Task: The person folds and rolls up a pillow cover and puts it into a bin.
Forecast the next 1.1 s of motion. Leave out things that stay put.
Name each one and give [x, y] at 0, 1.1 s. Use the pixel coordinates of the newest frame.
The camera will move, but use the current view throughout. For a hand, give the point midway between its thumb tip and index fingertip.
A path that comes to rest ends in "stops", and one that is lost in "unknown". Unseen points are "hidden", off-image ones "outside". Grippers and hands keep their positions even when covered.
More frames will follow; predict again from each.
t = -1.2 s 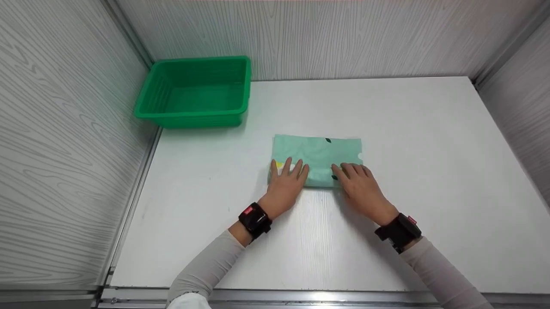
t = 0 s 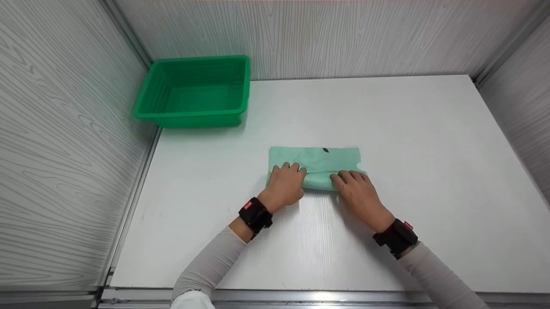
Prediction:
right hand: [335, 177] [329, 165]

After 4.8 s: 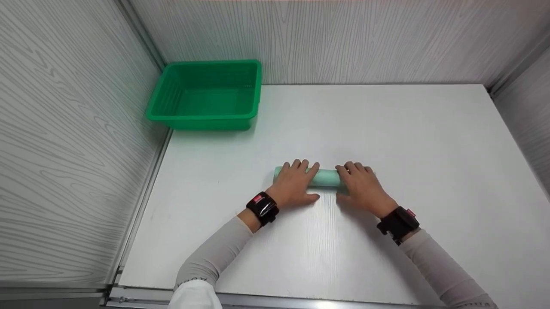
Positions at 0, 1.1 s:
left hand: [313, 175] [305, 166]

